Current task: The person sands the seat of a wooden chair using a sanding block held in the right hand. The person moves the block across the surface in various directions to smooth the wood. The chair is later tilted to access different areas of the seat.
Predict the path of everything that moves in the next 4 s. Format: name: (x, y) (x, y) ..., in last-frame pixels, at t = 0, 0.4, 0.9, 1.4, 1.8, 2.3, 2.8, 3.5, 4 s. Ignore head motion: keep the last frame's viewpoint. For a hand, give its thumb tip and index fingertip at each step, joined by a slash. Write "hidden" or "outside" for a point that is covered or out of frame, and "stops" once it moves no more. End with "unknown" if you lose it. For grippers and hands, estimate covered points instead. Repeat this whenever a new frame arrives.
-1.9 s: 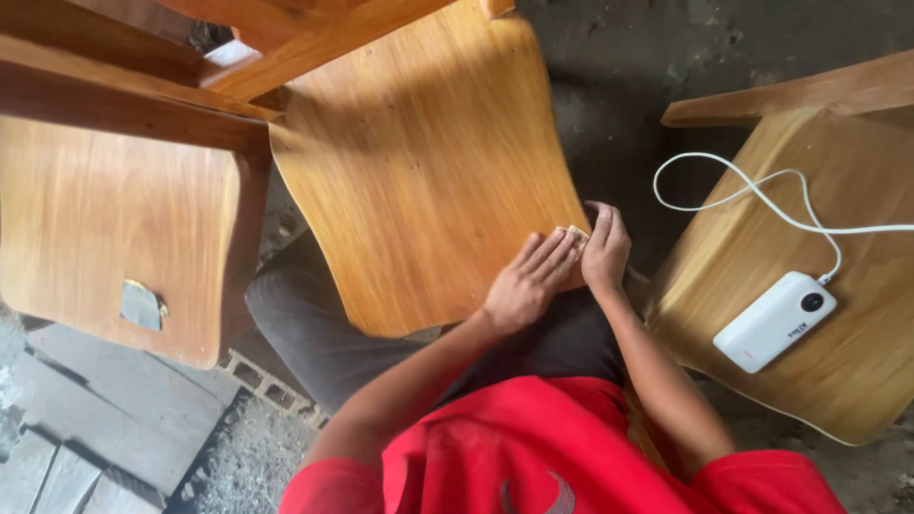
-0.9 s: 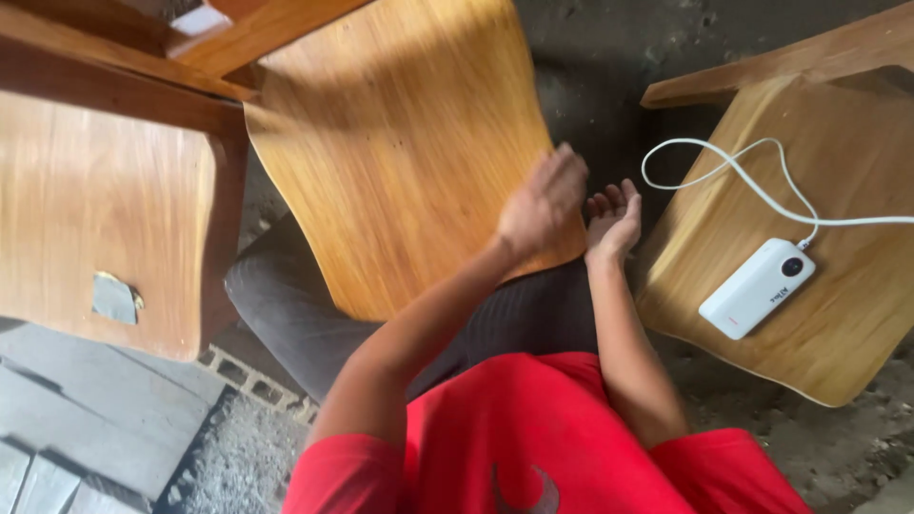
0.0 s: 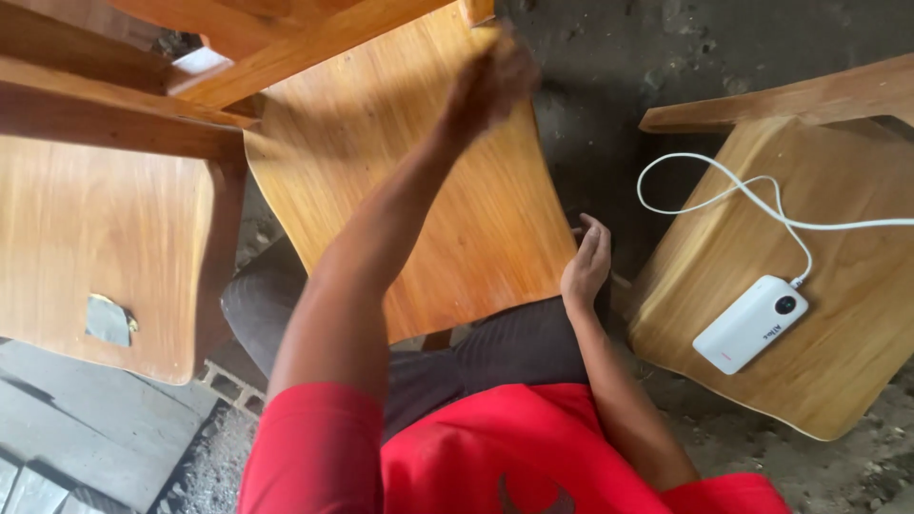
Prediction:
varnished wooden chair: (400, 154) (399, 156) (404, 162) (406, 165) (415, 170) (414, 168) (412, 167) (413, 172) (415, 176)
small folded tan sandpaper: (511, 43) (577, 247) (548, 270) (324, 309) (250, 174) (247, 142) (329, 314) (361, 356) (352, 348)
left hand: (525, 84)/(524, 83) (561, 289)/(586, 270) (541, 309)/(556, 285) (340, 319)/(322, 304) (259, 182)/(247, 164) (268, 163)/(246, 140) (351, 338)/(339, 315) (385, 352)/(360, 341) (385, 350)/(365, 352)
right hand: (598, 226)/(583, 216) (611, 227)/(601, 214) (616, 227)/(606, 212) (538, 214)/(560, 190) stops

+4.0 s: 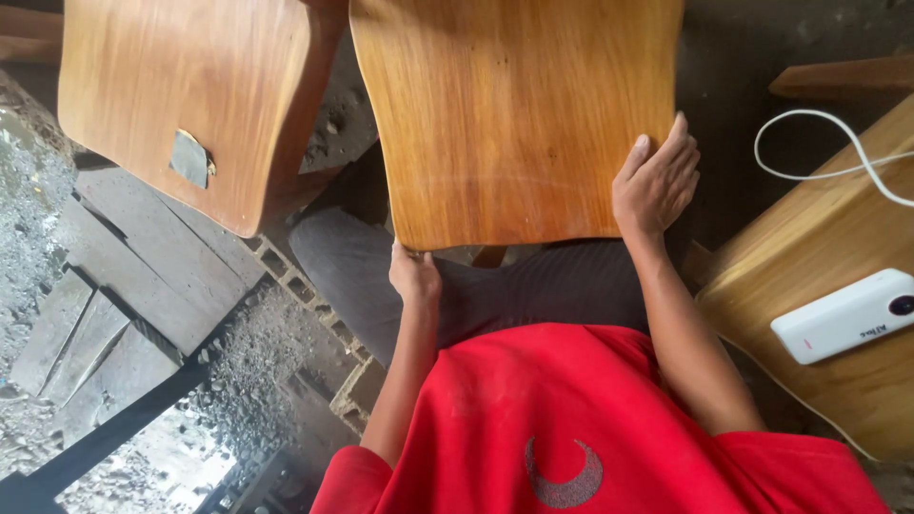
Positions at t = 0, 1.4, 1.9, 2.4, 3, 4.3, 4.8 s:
small folded tan sandpaper: (401, 247) (452, 221) (480, 184) (519, 179) (478, 104) (414, 146) (389, 156)
left hand: (433, 257)/(413, 255) (459, 259)/(462, 230) (483, 223)/(494, 192) (512, 218)/(531, 191) (478, 149)/(488, 112) (409, 192)/(424, 152) (408, 193)/(404, 163)

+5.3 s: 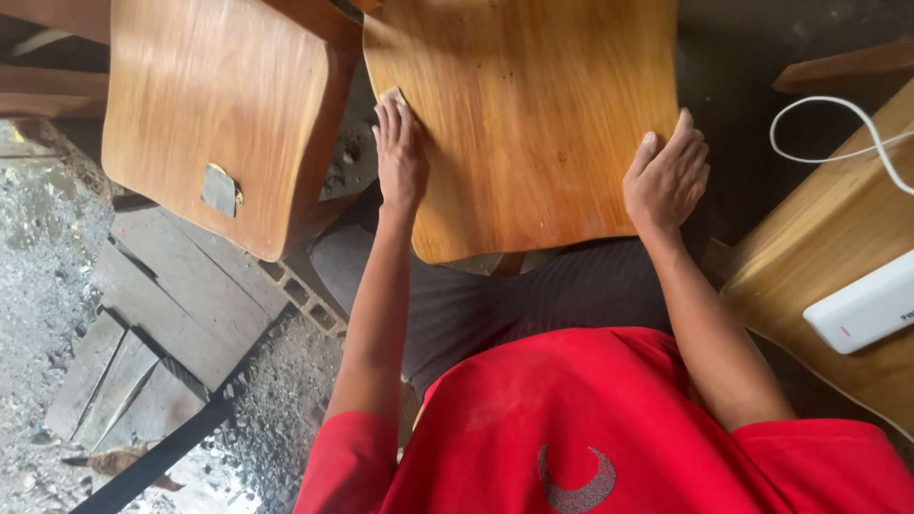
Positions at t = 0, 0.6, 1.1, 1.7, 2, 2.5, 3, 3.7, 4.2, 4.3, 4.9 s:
varnished wooden chair: (526, 74) (530, 65) (524, 67) (522, 68) (520, 67) (516, 68) (516, 63) (521, 49) (526, 54) (522, 55) (525, 64)
small folded tan sandpaper: (393, 101) (376, 23) (452, 171) (519, 197) (520, 47) (525, 23) (565, 31) outside outside (659, 21) (655, 156)
left hand: (416, 130)/(404, 104) (372, 82)/(387, 28) (450, 212)/(464, 178) (521, 234)/(530, 205) (500, 117)/(529, 53) (528, 75)/(535, 29) (564, 74)/(577, 31) outside outside (657, 81)/(676, 25) (642, 202)/(672, 166)
right hand: (651, 136)/(687, 112) (656, 133)/(687, 110) (649, 139)/(685, 112) (650, 138)/(685, 112) (654, 135)/(686, 112) (656, 132)/(685, 109) (659, 133)/(684, 111) (661, 127)/(685, 107) (671, 131)/(687, 109) (677, 129)/(686, 109) (743, 135)/(736, 114)

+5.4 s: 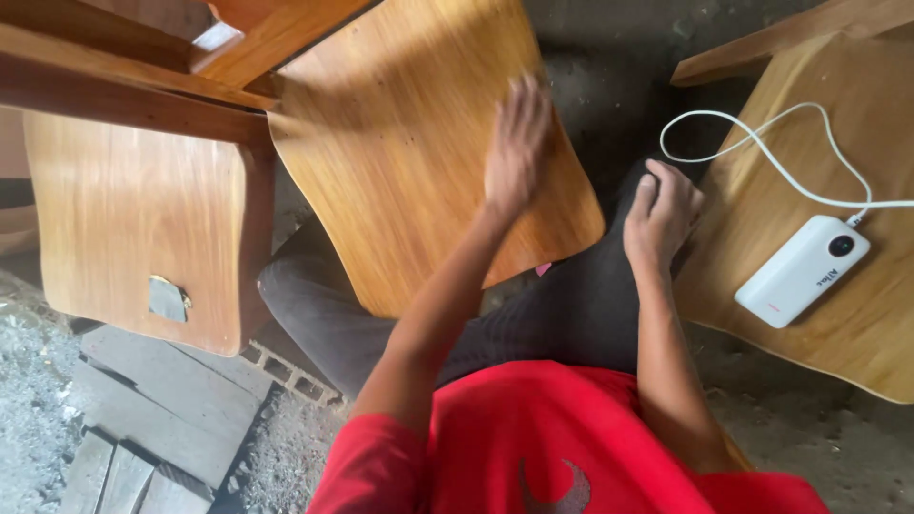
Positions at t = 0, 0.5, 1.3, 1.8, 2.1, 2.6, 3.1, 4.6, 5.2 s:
small folded tan sandpaper: (530, 86) (426, 77) (532, 234) (537, 174) (489, 213) (506, 248) (488, 62) (454, 62) outside
left hand: (540, 132)/(550, 92) (440, 136)/(436, 84) (535, 275)/(547, 248) (548, 214)/(553, 182) (487, 251)/(502, 223) (517, 283)/(520, 257) (463, 72)/(473, 48) (325, 253)/(334, 243) (329, 244)/(338, 242)
right hand: (652, 177)/(652, 161) (572, 165)/(580, 150) (606, 147)/(592, 135) (600, 150)/(585, 141) (595, 148)/(583, 142) (590, 151)/(581, 146) (574, 158)/(577, 135) (434, 113)/(436, 69) (484, 33)/outside

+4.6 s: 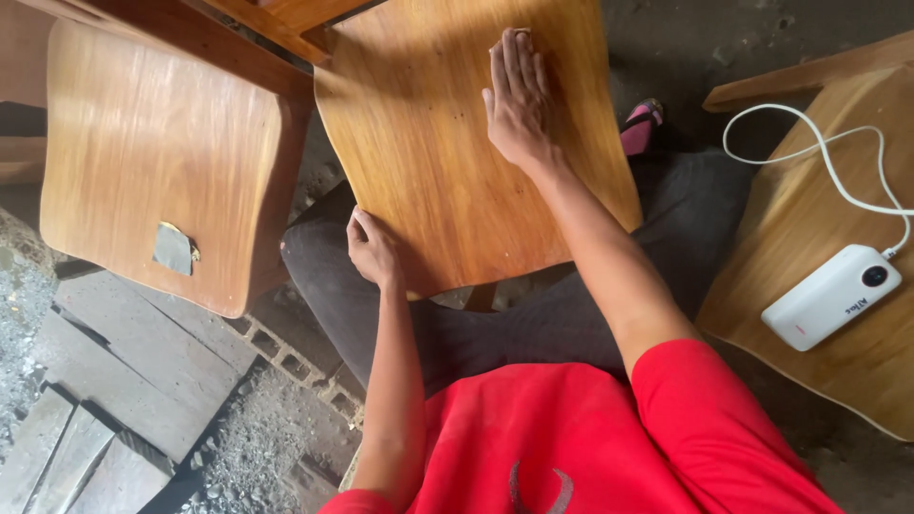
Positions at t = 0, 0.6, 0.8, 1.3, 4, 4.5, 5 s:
small folded tan sandpaper: (517, 37) outside (598, 87) (603, 43) (559, 174) (554, 52) (524, 26)
right hand: (487, 89)/(498, 42) (553, 13)/outside (572, 124)/(576, 83) (595, 78)/(598, 35) (540, 221)/(544, 177) (521, 106)/(532, 60) (502, 84)/(504, 39)

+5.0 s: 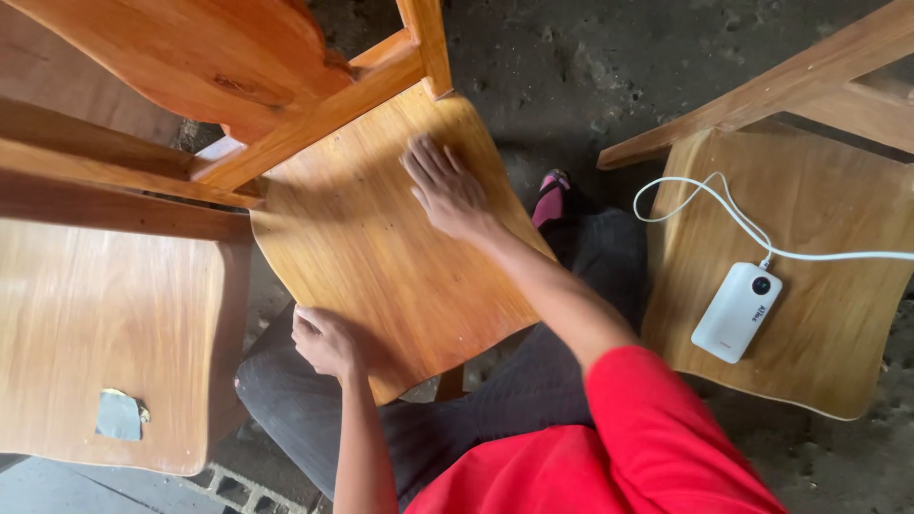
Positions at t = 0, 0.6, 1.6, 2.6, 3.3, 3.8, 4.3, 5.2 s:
varnished wooden chair: (388, 228) (397, 222) (395, 228) (393, 221) stops
small folded tan sandpaper: (420, 147) (411, 190) (484, 173) (462, 119) (341, 134) (296, 260) (340, 388) (354, 385)
left hand: (302, 310)/(299, 308) (300, 307)/(300, 305) (311, 304)/(291, 296) (306, 303)/(292, 295) (316, 367)/(322, 372) (278, 371)/(316, 357) (189, 417)/(218, 386) (300, 382)/(338, 364)
right hand: (414, 194)/(406, 160) (406, 236)/(396, 208) (465, 215)/(469, 182) (447, 164)/(446, 130) (345, 179)/(332, 147) (305, 288)/(282, 273) (355, 402)/(327, 395) (371, 398)/(345, 386)

